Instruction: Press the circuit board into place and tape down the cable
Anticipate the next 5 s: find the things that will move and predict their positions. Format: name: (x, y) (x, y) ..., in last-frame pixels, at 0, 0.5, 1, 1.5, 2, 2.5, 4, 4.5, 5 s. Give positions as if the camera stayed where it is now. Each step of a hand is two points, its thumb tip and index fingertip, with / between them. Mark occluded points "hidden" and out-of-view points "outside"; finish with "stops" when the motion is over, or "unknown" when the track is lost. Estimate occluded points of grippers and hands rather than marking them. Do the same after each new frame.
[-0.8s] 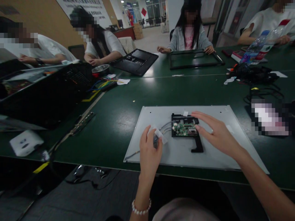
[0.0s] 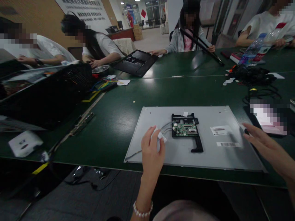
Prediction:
silver LCD panel: (193, 136) (189, 136) (179, 136) (166, 132) (158, 129) (149, 128) (134, 124) stops
green circuit board in black bracket: (185, 128) (185, 128) (172, 127) (160, 124) (152, 122) (144, 121) (131, 118) stops
left hand: (160, 140)/(161, 131) (175, 158)/(178, 149) (165, 155)/(166, 144) (151, 150)/(152, 140) (141, 146)/(143, 136) (132, 144)/(134, 135) unknown
right hand: (245, 135)/(242, 126) (248, 134)/(242, 126) (234, 134)/(231, 126) (213, 136)/(212, 124) (199, 138)/(196, 123) (188, 138)/(186, 123) unknown

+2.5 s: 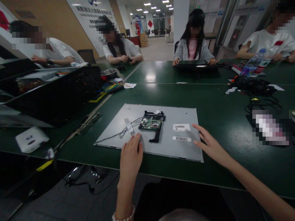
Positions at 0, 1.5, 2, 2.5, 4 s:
silver LCD panel: (156, 130) (141, 125) stops
green circuit board in black bracket: (152, 123) (138, 119) (138, 119) (138, 119) (129, 109)

